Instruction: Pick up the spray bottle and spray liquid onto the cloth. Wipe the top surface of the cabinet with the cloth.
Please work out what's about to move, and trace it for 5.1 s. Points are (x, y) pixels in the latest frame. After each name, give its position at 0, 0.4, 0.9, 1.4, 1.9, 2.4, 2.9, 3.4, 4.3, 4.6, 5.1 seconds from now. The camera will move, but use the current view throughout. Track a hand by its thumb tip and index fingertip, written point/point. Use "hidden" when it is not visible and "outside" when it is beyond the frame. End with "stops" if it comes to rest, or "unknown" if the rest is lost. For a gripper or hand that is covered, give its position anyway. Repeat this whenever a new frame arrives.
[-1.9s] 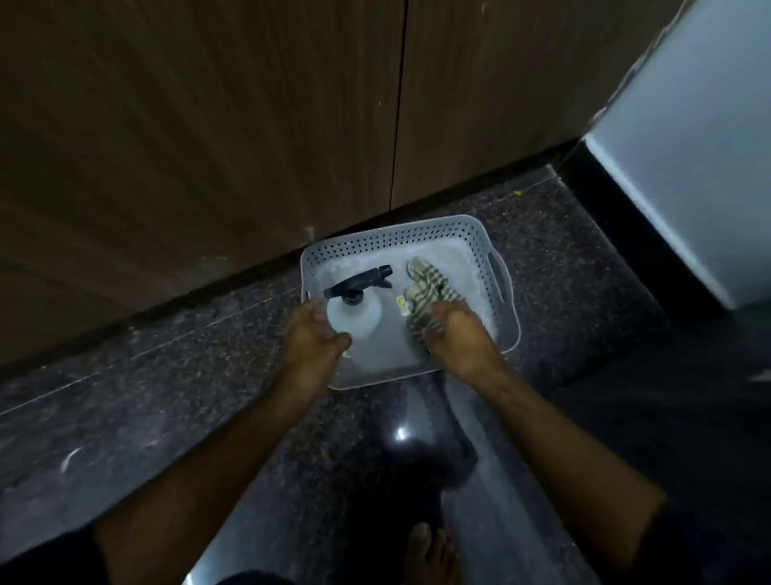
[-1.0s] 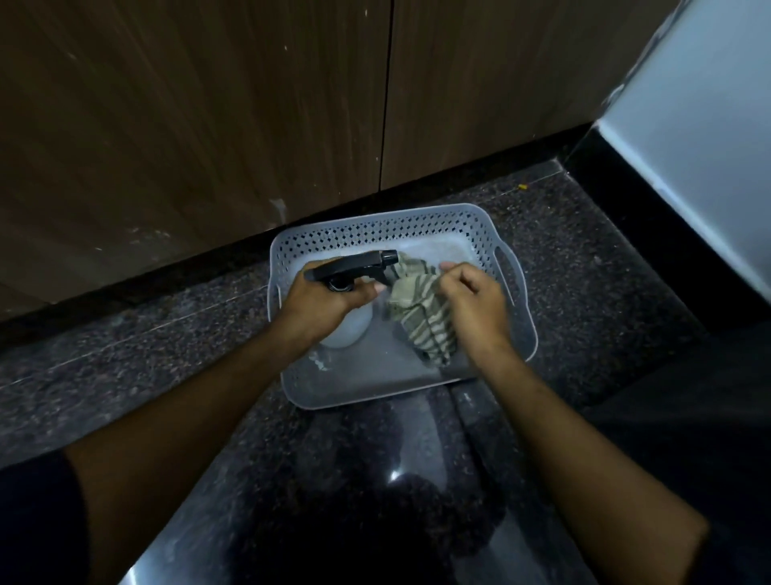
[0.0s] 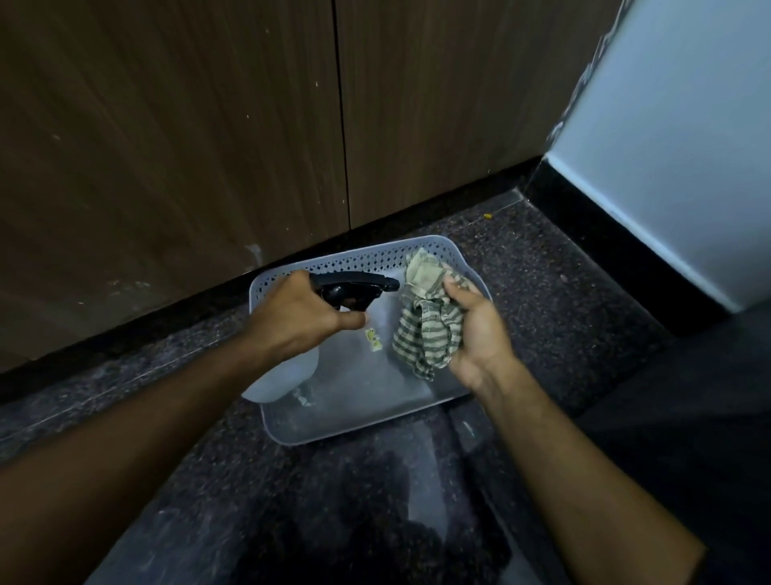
white spray bottle with black trigger: (325, 299) (324, 301) (326, 295) (322, 293) (315, 293) (312, 309) (320, 299) (339, 331) stops
green checkered cloth: (429, 316) (430, 309) (429, 309) (428, 308) (431, 305) (432, 291) (433, 305) (419, 318) (514, 283) outside hidden
left hand: (370, 315)/(351, 306) (363, 317)/(333, 316) (369, 312)/(341, 307) (366, 303)/(337, 294) (357, 296)/(336, 287) (354, 316)/(324, 323) (360, 290)/(354, 288) (352, 315)/(312, 323) (485, 229)/(487, 232) outside unknown
right hand: (439, 284)/(424, 278) (442, 278)/(428, 268) (443, 277)/(431, 262) (441, 278)/(430, 262) (445, 275)/(433, 257) (459, 264)/(440, 250) (458, 272)/(438, 260) (440, 284)/(423, 271) (548, 220)/(525, 208) outside/(754, 21) unknown

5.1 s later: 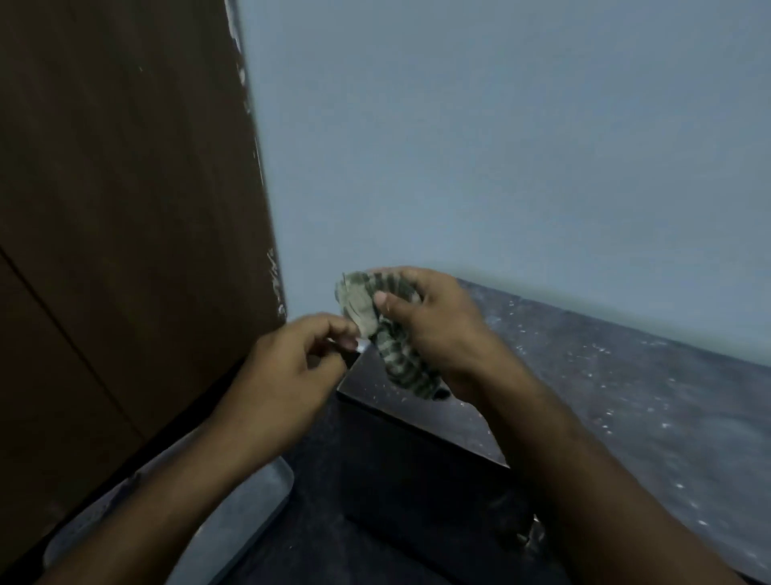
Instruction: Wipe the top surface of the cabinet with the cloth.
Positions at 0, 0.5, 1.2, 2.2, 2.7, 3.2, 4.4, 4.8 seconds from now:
green checkered cloth: (388, 332) (400, 361) (404, 350) (406, 359) (427, 341) (429, 335) (436, 329) (448, 310)
left hand: (341, 354)/(362, 337) (351, 359)/(357, 350) (323, 351)/(342, 346) (331, 337)/(345, 328) (353, 330)/(360, 318) (367, 319)/(370, 306) (363, 304)/(374, 293) (380, 293)/(382, 279)
right hand: (380, 293)/(366, 285) (399, 351)/(386, 330) (361, 356)/(363, 325) (364, 384)/(349, 358) (387, 350)/(375, 322) (383, 342)/(375, 314) (396, 335)/(384, 305) (409, 311)/(400, 282)

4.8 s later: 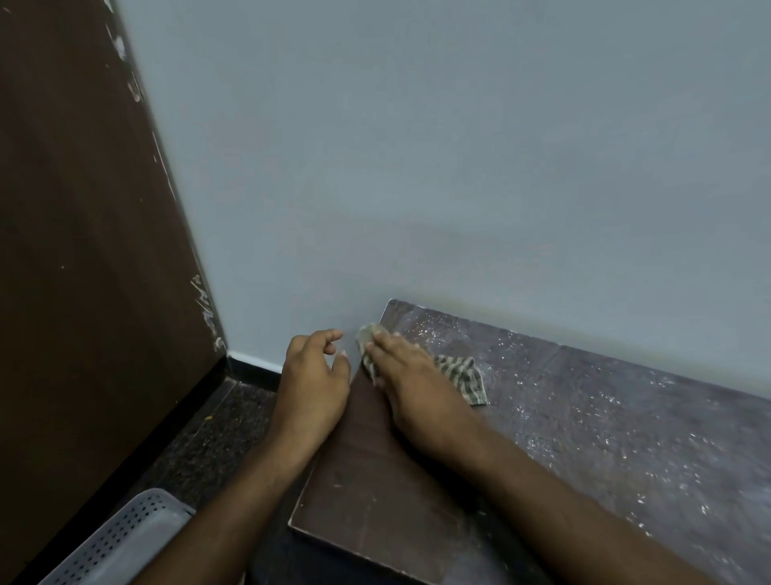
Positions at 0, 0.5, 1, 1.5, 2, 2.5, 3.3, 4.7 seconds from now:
green checkered cloth: (431, 367) (439, 352) (436, 322) (436, 323) (452, 337) (473, 347) (473, 355) (478, 464)
left hand: (341, 350)/(342, 328) (364, 331)/(376, 330) (364, 321)/(367, 328) (365, 329)/(371, 325) (380, 332)/(384, 320) (381, 335)/(384, 322) (389, 339)/(399, 331) (399, 412)/(399, 389)
right hand: (382, 371)/(366, 332) (399, 358)/(383, 325) (404, 327)/(389, 298) (401, 327)/(384, 301) (410, 340)/(399, 312) (443, 353)/(428, 325) (435, 363)/(416, 336) (439, 476)/(400, 445)

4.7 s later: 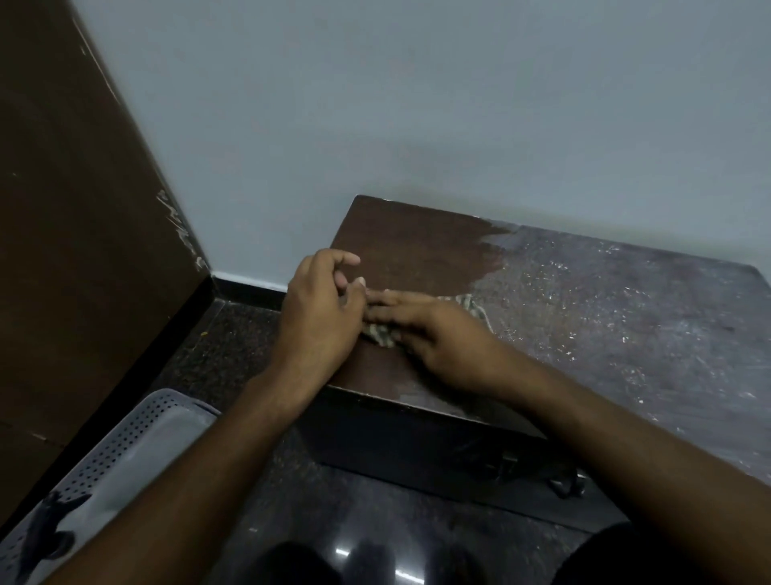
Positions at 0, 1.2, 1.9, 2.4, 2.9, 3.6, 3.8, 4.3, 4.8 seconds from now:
green checkered cloth: (431, 316) (455, 357) (455, 371) (443, 351) (464, 317) (474, 307) (494, 288) (506, 261) (510, 254)
left hand: (359, 278)/(358, 259) (377, 314)/(378, 314) (377, 305)/(371, 322) (359, 306)/(354, 321) (381, 290)/(377, 302) (412, 265)/(407, 278) (435, 254)/(431, 264) (441, 235)/(439, 245) (459, 227)/(456, 226)
right hand: (398, 328)/(362, 307) (405, 363)/(376, 332) (410, 384)/(374, 349) (407, 360)/(372, 330) (426, 329)/(398, 294) (441, 301)/(418, 275) (467, 279)/(446, 254) (480, 253)/(461, 226) (467, 245)/(457, 221)

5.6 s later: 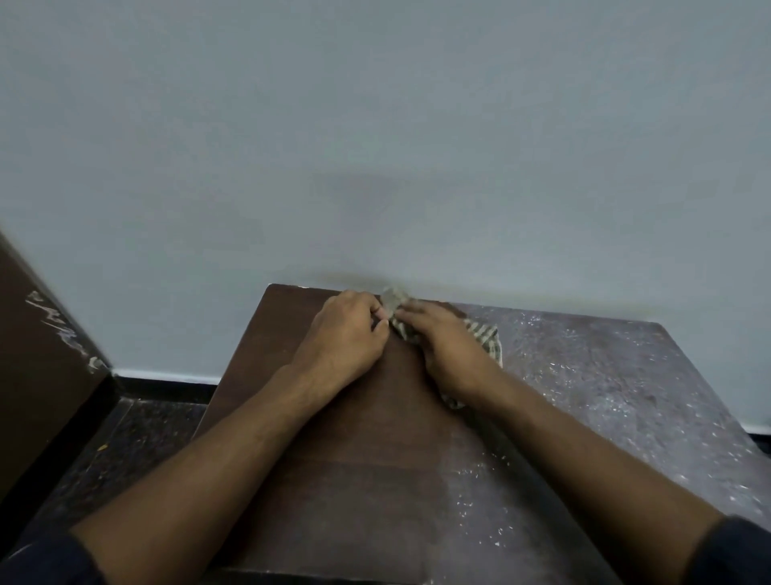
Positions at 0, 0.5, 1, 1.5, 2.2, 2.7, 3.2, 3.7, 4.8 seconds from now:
green checkered cloth: (448, 337) (442, 386) (457, 438) (446, 451) (463, 471) (462, 454) (487, 515) (500, 503) (515, 376)
left hand: (386, 317)/(386, 318) (369, 342)/(361, 353) (378, 426)/(370, 440) (372, 443)/(362, 458) (374, 443)/(354, 479) (378, 429)/(359, 461) (406, 432)/(395, 456) (424, 426)/(408, 449) (445, 357)/(455, 364)
right hand: (420, 340)/(397, 307) (399, 398)/(371, 370) (423, 448)/(388, 415) (410, 459)/(378, 419) (437, 494)/(396, 446) (429, 456)/(396, 411) (414, 534)/(381, 477) (422, 517)/(384, 470) (466, 378)/(444, 337)

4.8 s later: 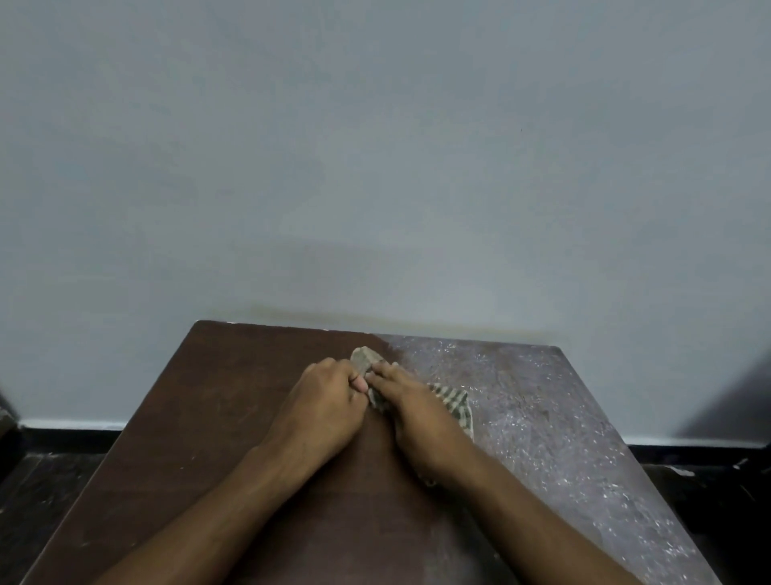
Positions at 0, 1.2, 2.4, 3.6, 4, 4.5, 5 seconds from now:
green checkered cloth: (422, 397) (412, 358) (434, 395) (461, 494) (461, 511) (500, 565) (503, 542)
left hand: (358, 382)/(366, 388) (368, 343)/(369, 340) (377, 379)/(380, 373) (391, 487)/(390, 489) (398, 504)/(392, 509) (422, 493)/(416, 501) (422, 486)/(416, 497)
right hand: (376, 401)/(361, 364) (381, 366)/(359, 337) (408, 403)/(383, 373) (422, 505)/(393, 458) (417, 517)/(391, 466) (449, 579)/(406, 512) (473, 558)/(429, 499)

